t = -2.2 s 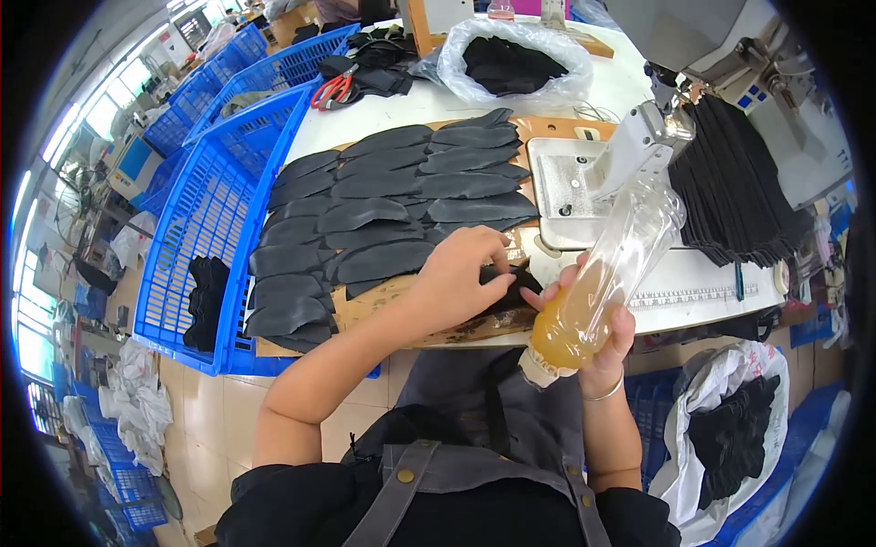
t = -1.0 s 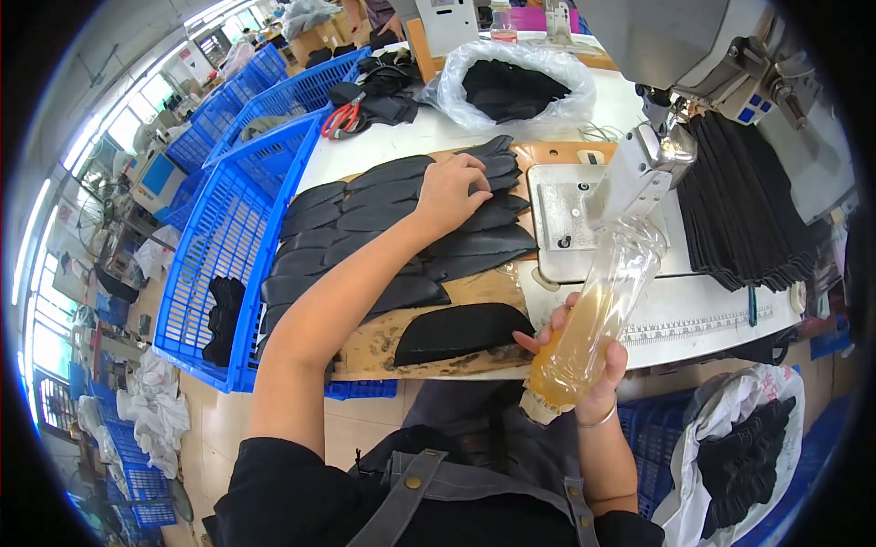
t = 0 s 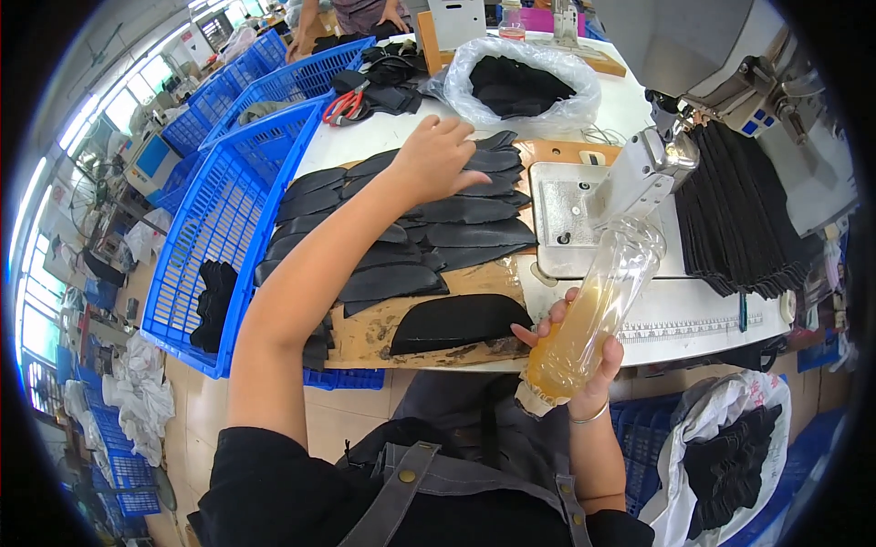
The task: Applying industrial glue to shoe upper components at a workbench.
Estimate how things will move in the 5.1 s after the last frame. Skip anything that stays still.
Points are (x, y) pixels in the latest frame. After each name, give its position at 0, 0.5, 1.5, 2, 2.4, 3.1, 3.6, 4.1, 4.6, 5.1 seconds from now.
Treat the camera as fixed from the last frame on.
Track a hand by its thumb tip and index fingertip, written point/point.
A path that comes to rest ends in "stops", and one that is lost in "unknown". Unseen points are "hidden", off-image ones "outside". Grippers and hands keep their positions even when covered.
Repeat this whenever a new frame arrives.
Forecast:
clear plastic bottle of amber glue: (590, 315) (601, 309) (516, 233) (472, 281) (633, 267) (642, 302) (593, 308) stops
black curved shoe upper piece: (460, 320) (460, 320) (460, 320) (460, 320) (460, 320) (499, 309) (469, 301) (400, 179) (497, 235) (479, 249)
left hand: (479, 182)/(465, 158) (405, 350)/(405, 331) (407, 358)/(409, 343) (406, 350)/(400, 338) (408, 349)/(398, 339) (510, 333)/(509, 290) (482, 293)/(466, 285) (421, 191)/(404, 190) (508, 246)/(500, 236) (466, 254)/(456, 242)
right hand: (617, 340)/(570, 292) (633, 340)/(583, 277) (454, 304)/(475, 238) (391, 350)/(412, 282) (561, 305)/(599, 269) (651, 312)/(622, 275) (617, 338)/(569, 280) (621, 323)/(570, 279) stops

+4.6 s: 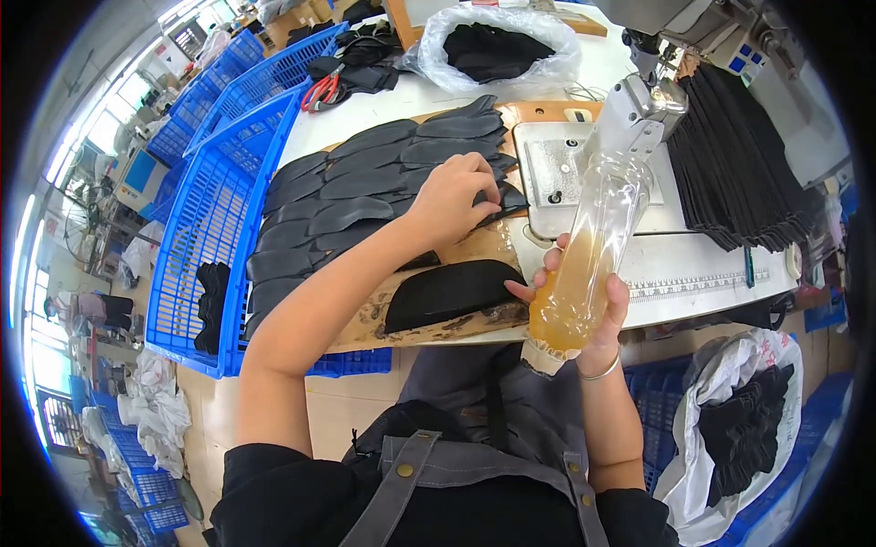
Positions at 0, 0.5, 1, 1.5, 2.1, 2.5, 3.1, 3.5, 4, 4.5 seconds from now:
clear plastic bottle of amber glue: (590, 263) (587, 265) (535, 236) (444, 226) (594, 242) (525, 254) (642, 257) (628, 249) (600, 288) (586, 295)
black curved shoe upper piece: (482, 201) (463, 218) stops
black curved shoe upper piece: (454, 293) (454, 293) (454, 293) (454, 293) (454, 293) (454, 293) (454, 293) (475, 299) (467, 298) (468, 295)
left hand: (495, 210)/(485, 201) (448, 222)/(436, 211) (401, 330)/(392, 319) (396, 338)/(392, 319) (404, 333)/(396, 321) (403, 331)/(393, 321) (436, 336)/(419, 296) (486, 327)/(485, 274) (480, 326)/(489, 275) (482, 300)/(485, 264)
right hand: (620, 274)/(561, 238) (622, 277)/(563, 237) (474, 298)/(511, 200) (398, 318)/(387, 245) (505, 272)/(574, 191) (452, 324)/(451, 271) (663, 257)/(633, 226) (646, 256)/(616, 226) (634, 320)/(572, 261) (613, 318)/(557, 264)

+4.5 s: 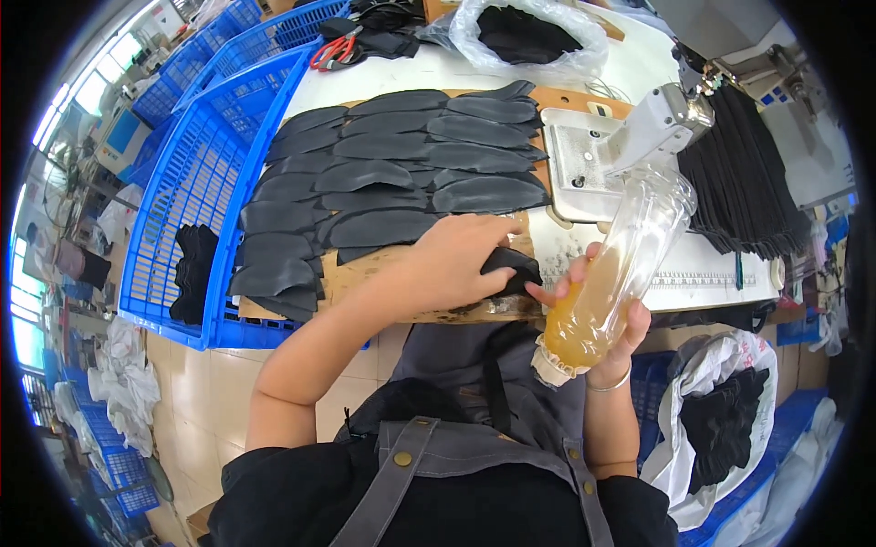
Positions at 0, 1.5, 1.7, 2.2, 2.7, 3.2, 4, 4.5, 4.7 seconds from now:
clear plastic bottle of amber glue: (616, 276) (631, 285) (636, 288) (596, 218) (443, 195) (524, 168) (527, 249) (663, 258) (647, 256)
black curved shoe upper piece: (495, 268) (319, 123) (316, 124) (306, 126) stops
black curved shoe upper piece: hidden (455, 277) (455, 277) (455, 277) (455, 277) (455, 277) (455, 277) (455, 277) (506, 272)
left hand: (509, 274)/(513, 239) (326, 135)/(312, 134) (323, 140)/(299, 138) (397, 313)/(400, 291) (391, 314)/(395, 296) (396, 311)/(403, 295) (392, 308)/(394, 296) (495, 311)/(485, 254) (519, 301)/(524, 246)
right hand: (642, 299)/(587, 245) (665, 302)/(622, 254) (668, 306)/(624, 256) (531, 271)/(574, 173) (383, 299)/(399, 214) (448, 265)/(472, 201) (457, 305)/(478, 234) (684, 269)/(657, 231) (665, 266)/(632, 231)

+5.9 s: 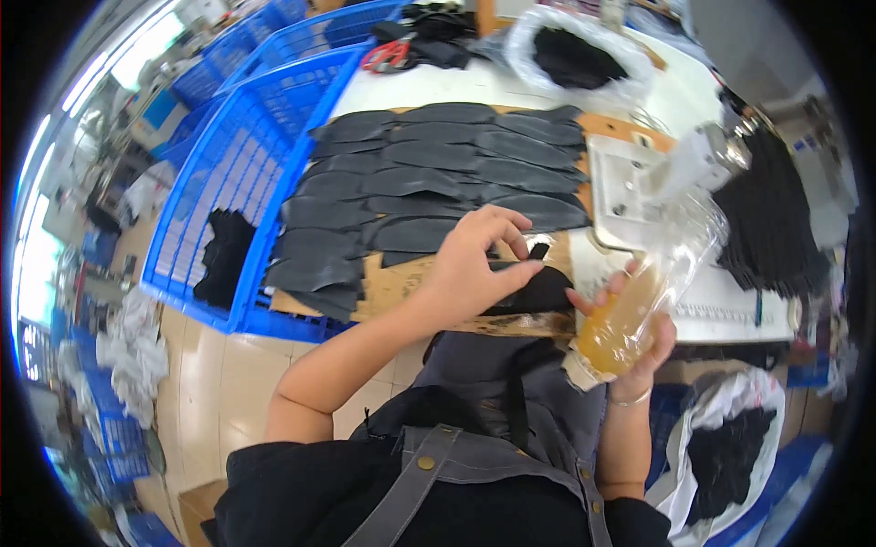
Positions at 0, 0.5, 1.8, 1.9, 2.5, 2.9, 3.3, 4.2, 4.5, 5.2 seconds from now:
clear plastic bottle of amber glue: (646, 290) (646, 289) (519, 202) (499, 222) (617, 210) (592, 247) (653, 264) (671, 282) stops
black curved shoe upper piece: (506, 260) (262, 103) (347, 147) stops
black curved shoe upper piece: hidden (499, 288) (499, 288) (499, 288) (499, 288) (499, 288) (499, 288) (536, 291) (524, 289) (530, 283)
left hand: (522, 265)/(504, 252) (281, 100)/(272, 107) (427, 324)/(434, 303) (426, 322)/(432, 302) (428, 320)/(439, 302) (428, 316)/(436, 303) (424, 318)/(434, 303) (541, 319)/(557, 265) (554, 317)/(548, 279) (549, 302)/(543, 267)
right hand: (670, 316)/(628, 259) (671, 316)/(632, 259) (440, 304)/(466, 211) (433, 315)/(451, 228) (536, 277)/(571, 217) (473, 314)/(503, 235) (554, 300)/(586, 248) (680, 297)/(652, 256) (678, 299)/(651, 256) unknown

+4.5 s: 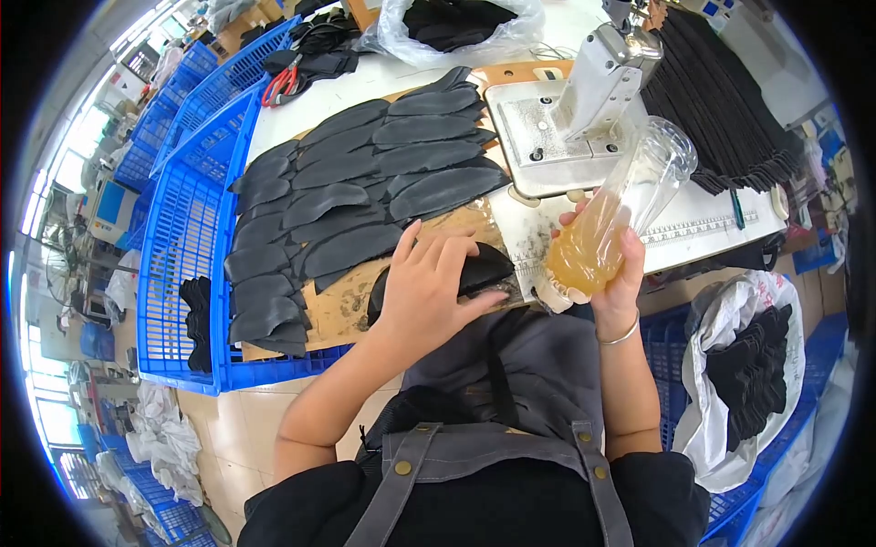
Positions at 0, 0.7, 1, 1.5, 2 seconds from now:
clear plastic bottle of amber glue: (617, 215) (618, 216) (618, 217) (572, 242) (573, 239)
black curved shoe upper piece: (458, 271) (463, 263) (465, 263) (406, 245) (208, 209)
left hand: (494, 291)/(472, 255) (482, 277)/(466, 244) (476, 261)/(466, 243) (406, 234)/(402, 231) (220, 196)/(214, 198)

